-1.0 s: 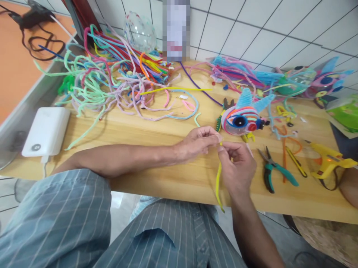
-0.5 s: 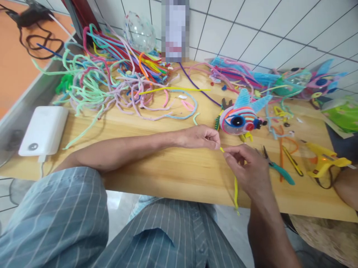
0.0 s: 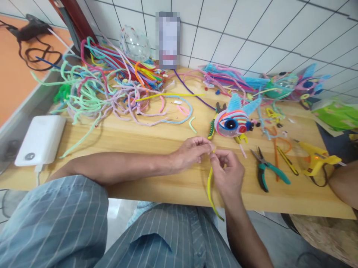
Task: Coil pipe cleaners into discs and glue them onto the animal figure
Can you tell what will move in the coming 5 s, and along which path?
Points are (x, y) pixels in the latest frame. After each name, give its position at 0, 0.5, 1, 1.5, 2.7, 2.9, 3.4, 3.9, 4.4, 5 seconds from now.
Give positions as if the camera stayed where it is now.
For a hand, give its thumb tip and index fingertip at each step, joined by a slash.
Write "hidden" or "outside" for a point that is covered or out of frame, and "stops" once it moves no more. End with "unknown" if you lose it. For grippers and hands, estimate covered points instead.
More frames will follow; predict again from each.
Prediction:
yellow pipe cleaner: (209, 183) (231, 190) (209, 181) (226, 184) (219, 181) (207, 181) (219, 179) (217, 180) (215, 178) (199, 177)
left hand: (215, 148)/(211, 149) (216, 155)/(213, 155) (216, 144)/(210, 147) (216, 154)/(212, 154) (221, 150)/(213, 152) (218, 143)/(208, 147) (222, 148)/(213, 146) (219, 145)/(212, 146) (221, 143)/(215, 145) (217, 140)/(211, 144)
right hand: (213, 154)/(213, 155) (222, 160)/(220, 162) (212, 150)/(211, 152) (219, 156)/(218, 159) (218, 153)/(216, 156) (212, 149)/(210, 151) (218, 153)/(216, 156) (216, 149)/(214, 152) (220, 150)/(218, 155) (212, 146)/(212, 153)

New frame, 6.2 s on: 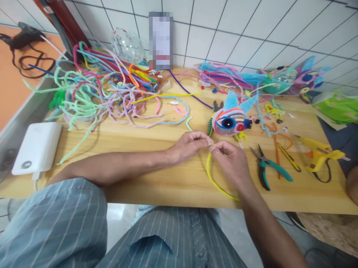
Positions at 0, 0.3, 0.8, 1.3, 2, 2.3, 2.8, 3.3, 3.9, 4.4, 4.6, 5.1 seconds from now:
yellow pipe cleaner: (211, 179) (208, 176) (214, 180) (210, 179) (205, 176) (215, 180) (206, 175) (210, 181) (204, 177) (213, 181) (204, 176) (210, 181)
left hand: (215, 142)/(209, 145) (216, 137)/(209, 144) (216, 145)/(211, 147) (217, 143)/(214, 144) (215, 140)/(206, 145) (216, 148)/(211, 150) (218, 143)/(209, 147) (220, 151)/(214, 149) (216, 141)/(209, 145) (215, 153)/(211, 153) (219, 145)/(209, 148) (217, 152)/(213, 152)
right hand: (213, 148)/(212, 154) (212, 148)/(214, 155) (214, 150)/(215, 156) (214, 149)/(217, 156) (208, 145)/(208, 151) (214, 152)/(221, 161) (211, 148)/(212, 157) (215, 153)/(221, 163) (209, 150)/(211, 158) (214, 157)/(218, 165) (209, 151)/(213, 160) (212, 156)/(220, 165)

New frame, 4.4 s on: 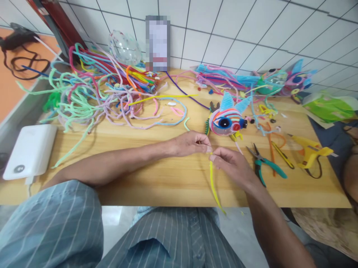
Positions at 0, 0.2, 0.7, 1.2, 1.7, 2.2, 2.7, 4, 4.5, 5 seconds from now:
yellow pipe cleaner: (211, 180) (203, 175) (209, 179) (198, 174) (211, 178) (195, 173) (219, 179) (203, 159) (211, 164) (213, 165)
left hand: (213, 152)/(209, 152) (216, 144)/(207, 148) (215, 151)/(210, 151) (215, 143)/(206, 146) (215, 151)/(211, 151) (214, 140)/(203, 147) (214, 152)/(209, 151) (208, 130)/(202, 134) (214, 132)/(205, 140) (208, 142)/(205, 144)
right hand: (211, 157)/(216, 164) (207, 151)/(211, 159) (210, 156)/(217, 164) (205, 150)/(209, 159) (211, 156)/(217, 164) (204, 149)/(206, 157) (211, 156)/(218, 164) (204, 137)/(206, 146) (208, 143)/(211, 148) (208, 144)/(210, 148)

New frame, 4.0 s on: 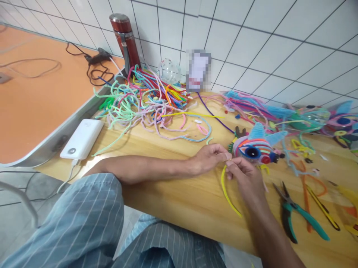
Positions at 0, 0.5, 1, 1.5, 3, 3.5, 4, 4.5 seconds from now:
yellow pipe cleaner: (223, 185) (232, 193) (234, 195) (234, 193) (231, 191) (239, 196) (236, 188) (238, 195)
left hand: (234, 156)/(226, 158) (243, 161)/(229, 165) (232, 168)/(228, 169) (237, 165)/(229, 167) (239, 164)/(227, 165) (238, 169)/(228, 168) (237, 165)/(228, 166) (230, 166)/(225, 168)
right hand: (228, 162)/(229, 171) (231, 169)/(233, 175) (231, 170)/(232, 175) (232, 168)/(234, 173) (230, 166)/(230, 172) (229, 169)/(230, 174) (230, 166)/(231, 171) (228, 169)/(228, 172)

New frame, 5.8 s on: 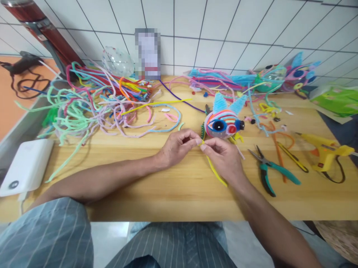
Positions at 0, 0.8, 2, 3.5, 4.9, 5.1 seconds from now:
yellow pipe cleaner: (211, 165) (210, 166) (205, 162) (205, 160) (203, 142) (211, 158)

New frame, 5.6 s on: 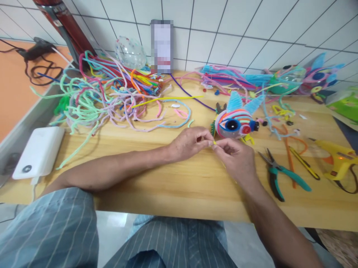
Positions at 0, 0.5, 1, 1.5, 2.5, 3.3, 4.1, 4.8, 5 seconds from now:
yellow pipe cleaner: (215, 143) (219, 158) (213, 144) (214, 139) (214, 137) (218, 143) (213, 139) (216, 138) (217, 139)
right hand: (213, 145)/(214, 149) (212, 143)/(212, 146) (214, 146)/(213, 150) (214, 142)/(216, 142) (217, 144)/(214, 146) (216, 146)/(218, 149) (216, 145)/(216, 147) (213, 143)/(216, 142) (215, 143)/(218, 145)

